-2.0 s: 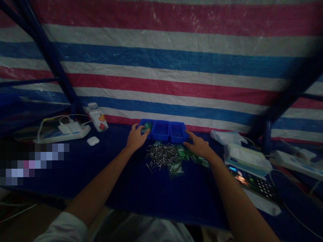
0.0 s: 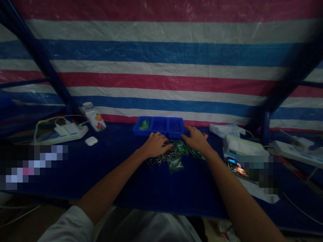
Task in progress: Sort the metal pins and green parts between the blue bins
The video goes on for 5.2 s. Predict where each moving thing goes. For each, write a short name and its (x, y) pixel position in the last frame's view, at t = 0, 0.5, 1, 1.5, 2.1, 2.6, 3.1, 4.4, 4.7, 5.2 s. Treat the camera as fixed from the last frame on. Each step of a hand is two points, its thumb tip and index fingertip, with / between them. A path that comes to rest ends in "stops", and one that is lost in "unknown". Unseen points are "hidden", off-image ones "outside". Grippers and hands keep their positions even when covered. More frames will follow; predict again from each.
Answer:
metal pin: hidden hidden hidden hidden (167, 137) (170, 136) (174, 134) (178, 128) stops
small bag of green parts: hidden hidden hidden hidden hidden hidden hidden (151, 141) (154, 137) (165, 131)
left hand: (173, 145)/(168, 145) (162, 140)/(166, 143) (161, 140)/(163, 143) (162, 138)/(163, 140) (165, 135)/(166, 133) (167, 143)/(166, 129) (162, 131)/(161, 125) (145, 143)/(150, 141) (150, 136)/(152, 136) (162, 135)/(161, 136)
right hand: (182, 134)/(183, 126) (181, 134)/(182, 127) (181, 134)/(182, 127) (181, 131)/(182, 125) (167, 139)/(167, 140) (168, 140)/(162, 138) (178, 128)/(179, 135) (184, 139)/(187, 140) (187, 126)/(187, 130) (169, 135)/(171, 139)

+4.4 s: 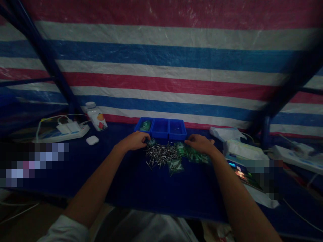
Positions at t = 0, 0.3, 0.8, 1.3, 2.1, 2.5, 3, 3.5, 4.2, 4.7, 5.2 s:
small bag of green parts: (152, 142) (155, 138) (167, 132) (166, 133) (168, 134) (152, 124) (148, 125) stops
left hand: (145, 144)/(150, 142) (151, 137)/(152, 137) (163, 136)/(161, 137) (164, 136)/(161, 140) (160, 132)/(164, 132) (146, 120)/(148, 121) (145, 125)/(142, 119) (149, 129)/(146, 125) (149, 130)/(147, 132) (149, 127)/(148, 125) (155, 128)/(156, 125)
right hand: (185, 141)/(188, 142) (187, 128)/(188, 132) (170, 137)/(172, 141) (169, 138)/(170, 139) (176, 136)/(170, 130) (176, 134)/(172, 134) (172, 139)/(169, 140) (182, 150)/(183, 145) (179, 146)/(181, 144) (179, 147)/(180, 144) (184, 141)/(184, 141)

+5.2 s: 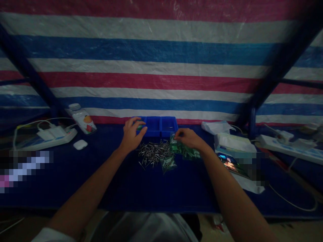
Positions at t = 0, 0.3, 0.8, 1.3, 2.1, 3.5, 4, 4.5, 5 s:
small bag of green parts: (173, 140) (163, 133) (158, 132) (154, 131) (135, 126) stops
small bag of green parts: (175, 149) (175, 149) (175, 149) (175, 149) (175, 149) (175, 149) (177, 146) (169, 127) (157, 124)
left hand: (146, 127)/(146, 124) (161, 138)/(161, 130) (158, 137)/(155, 141) (149, 130)/(153, 128) (132, 125)/(132, 119) unknown
right hand: (176, 137)/(176, 138) (165, 132)/(165, 126) (161, 135)/(162, 136) (159, 137)/(159, 133) (159, 141)/(158, 140) (177, 146)/(175, 144) (177, 149)/(175, 143) (173, 128)/(177, 128) (167, 131)/(169, 127)

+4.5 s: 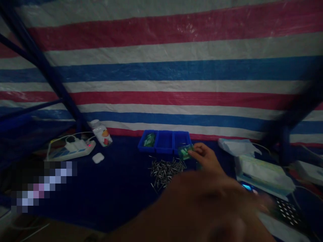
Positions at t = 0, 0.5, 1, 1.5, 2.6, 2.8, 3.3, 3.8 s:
small bag of green parts: (185, 152) (172, 147) (150, 140) (151, 140) (151, 140) (151, 140) hidden hidden
small bag of green parts: (211, 179) (211, 179) (211, 179) (203, 169) (175, 162) (162, 151) (151, 140) (154, 142)
small bag of green parts: hidden hidden hidden hidden (210, 174) (207, 172) (202, 167) (203, 164)
left hand: (193, 198)/(207, 183) (170, 150)/(169, 153) (147, 140)/(144, 135) (153, 139)/(153, 138) (166, 160)/(170, 155) (154, 146)/(159, 146) (149, 135)/(148, 133) (161, 141)/(161, 139)
right hand: (189, 151)/(193, 150) (183, 154)/(184, 149) (211, 180)/(202, 166) (201, 164)/(194, 159) (182, 154)/(175, 156) (180, 161)/(178, 152) (202, 169)/(198, 160) (202, 162)/(197, 157)

